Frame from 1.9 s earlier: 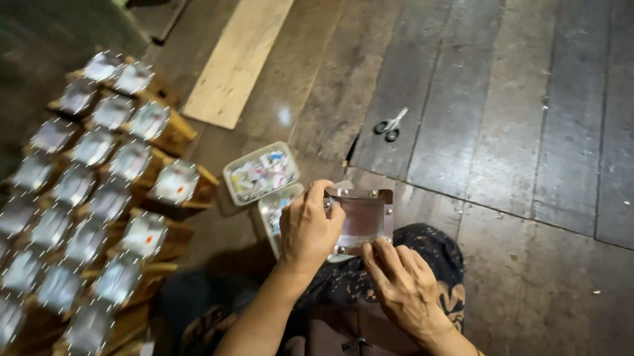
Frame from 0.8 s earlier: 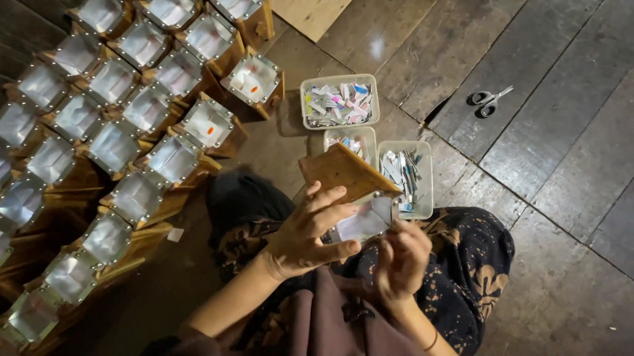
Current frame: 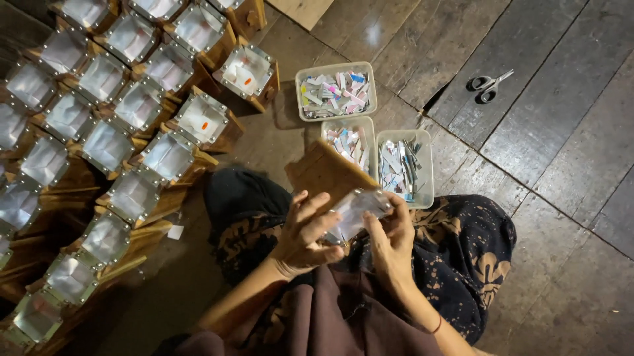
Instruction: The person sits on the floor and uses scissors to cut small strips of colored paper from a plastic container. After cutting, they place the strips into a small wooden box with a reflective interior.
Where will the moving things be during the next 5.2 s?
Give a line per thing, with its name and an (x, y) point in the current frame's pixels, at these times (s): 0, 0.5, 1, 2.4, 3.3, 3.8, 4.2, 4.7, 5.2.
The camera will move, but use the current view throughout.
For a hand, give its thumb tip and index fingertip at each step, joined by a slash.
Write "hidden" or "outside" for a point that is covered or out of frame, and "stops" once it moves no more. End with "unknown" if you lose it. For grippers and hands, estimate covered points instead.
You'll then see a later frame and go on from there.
wooden box with reflective interior: (339, 192) (342, 202) (345, 196) (234, 163) (280, 161) (278, 169) stops
small white glue bottle: (246, 78) (246, 78) (246, 78) (251, 78) (355, 195) (353, 189) (350, 191) (346, 192) (344, 192)
left hand: (346, 246)/(346, 256) (345, 231)/(333, 166) (335, 226)/(321, 162) (257, 186)/(197, 153) (285, 174)/(280, 168) (283, 180)/(289, 153) (281, 186)/(294, 153) (296, 180)/(300, 153) (285, 182)/(305, 160)
right hand: (368, 215)/(383, 193) (355, 210)/(369, 169) (361, 209)/(369, 172) (246, 83)/(247, 64) (351, 202)/(358, 186) (351, 190)/(354, 181) (350, 194)/(354, 182) stops

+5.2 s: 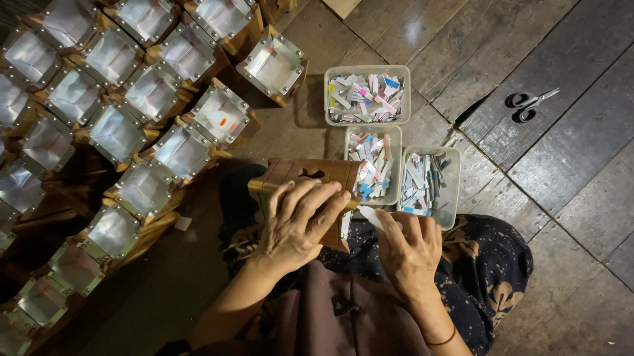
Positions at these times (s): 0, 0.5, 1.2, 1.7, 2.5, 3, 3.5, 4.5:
wooden box with reflective interior: (308, 195) (311, 195) (312, 195) (331, 205) (339, 222) (340, 225) (343, 224) (346, 227)
small white glue bottle: (373, 218) (377, 220) (376, 218) (395, 211) (390, 216) (386, 214) (383, 213) (381, 216)
left hand: (315, 206)/(343, 191) (334, 210)/(352, 203) (340, 209)/(353, 204) (328, 228)/(328, 171) (334, 266)/(329, 177) (338, 264)/(335, 178) stops
right hand: (377, 224)/(380, 210) (385, 223)/(381, 211) (390, 223)/(382, 210) (401, 216)/(402, 204) (401, 220)/(392, 208) (396, 215)/(390, 205) (409, 218)/(388, 208) (393, 217)/(388, 218)

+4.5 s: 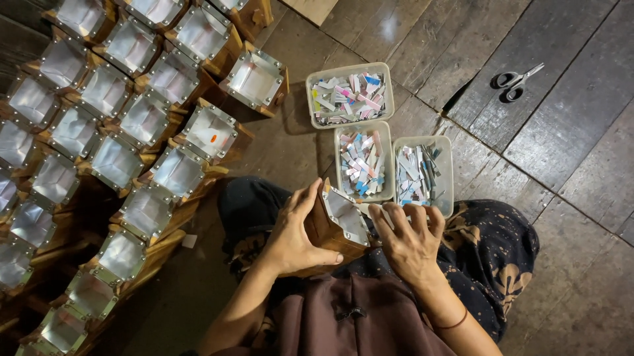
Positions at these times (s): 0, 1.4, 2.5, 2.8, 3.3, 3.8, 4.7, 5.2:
wooden box with reflective interior: (338, 225) (336, 244) (329, 206) (328, 206) (330, 204) (305, 181) (310, 193) (296, 188)
small white glue bottle: (371, 211) (358, 205) (341, 210) (338, 211) (347, 214) (353, 232) (342, 243) (346, 240)
left hand: (337, 261)/(319, 180) (325, 269)/(331, 194) (341, 234)/(304, 186) (334, 233)/(304, 189) (338, 252)/(296, 194) (327, 227)/(295, 204) (305, 243)/(283, 233) (293, 230)/(300, 228)
right hand: (381, 210)/(378, 212) (380, 204)/(363, 201) (353, 209)/(349, 200) (345, 207)/(343, 203) (361, 205)/(356, 204) (371, 228)/(359, 225) (363, 236)/(345, 235) (359, 239)/(350, 234)

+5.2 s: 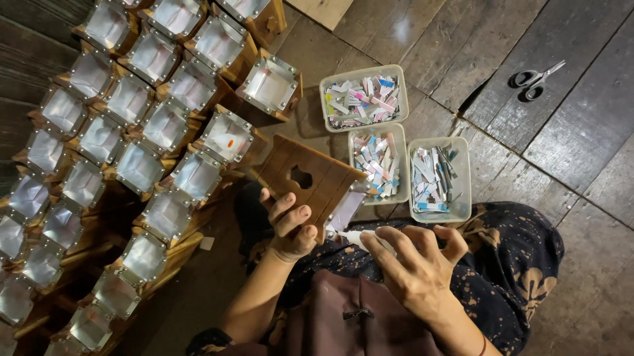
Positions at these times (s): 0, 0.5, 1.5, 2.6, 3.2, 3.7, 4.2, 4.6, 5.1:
wooden box with reflective interior: (310, 188) (310, 185) (327, 195) (320, 186) (310, 174) (304, 179) (308, 179) (307, 179) (312, 181)
small white glue bottle: (361, 239) (368, 233) (359, 245) (385, 226) (454, 190) (355, 220) (354, 223) (356, 219) (381, 199)
left hand: (307, 230)/(314, 228) (318, 219)/(309, 219) (316, 234)/(306, 234) (336, 224)/(308, 203) (324, 201)/(273, 166) (336, 209)/(298, 187) (331, 212)/(304, 194) (326, 205)/(305, 190) (323, 199)/(314, 192)
right hand: (374, 238)/(365, 233) (378, 235)/(371, 227) (385, 239)/(365, 238) (397, 224)/(398, 218) (447, 198)/(459, 184) (361, 224)/(359, 212) (359, 226)/(355, 214) (371, 224)/(362, 211) (384, 205)/(385, 191)

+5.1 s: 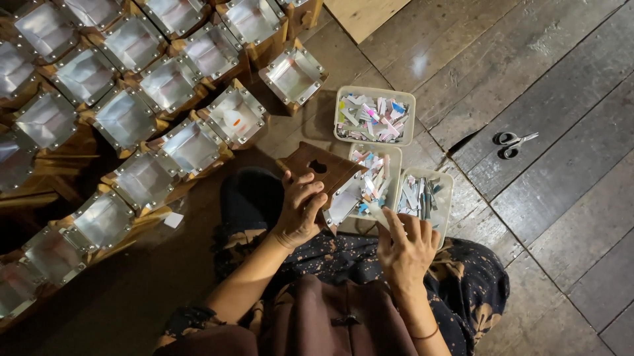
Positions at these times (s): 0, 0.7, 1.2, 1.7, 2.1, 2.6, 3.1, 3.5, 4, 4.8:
wooden box with reflective interior: (325, 184) (328, 185) (335, 129) outside (378, 3) (322, 33) stops
wooden box with reflective interior: (294, 76) (294, 76) (294, 76) (294, 76) (294, 76) (301, 75) (307, 74) (296, 80) (284, 77) (284, 77)
small white glue bottle: (380, 217) (379, 216) (432, 223) (512, 233) (495, 227) (481, 224) (470, 225) (473, 225) (493, 214) (461, 210)
left hand: (329, 204)/(327, 195) (327, 201)/(329, 196) (354, 158)/(292, 114) (402, 43)/outside (386, 35)/outside (355, 66)/(316, 29) (290, 100)/(297, 96) (282, 101)/(276, 106) (357, 64)/(349, 45) (374, 118)/(381, 82)
right hand: (381, 222)/(387, 210) (381, 224)/(386, 212) (421, 221)/(434, 209) (483, 229)/(500, 226) (471, 227)/(483, 224) (461, 224)/(473, 220) (449, 224)/(462, 219) (453, 225)/(465, 219) (470, 214)/(476, 212) (447, 211)/(460, 205)

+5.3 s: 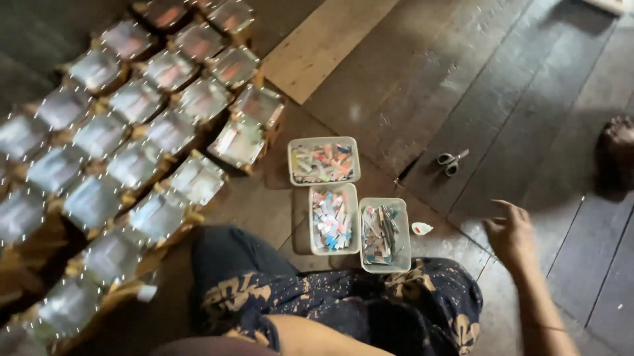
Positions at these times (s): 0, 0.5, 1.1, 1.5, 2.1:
right hand: (485, 225)/(489, 204) (582, 252)/(563, 219) (432, 166)/(437, 167) (436, 174)/(445, 179) (438, 169)/(441, 168)

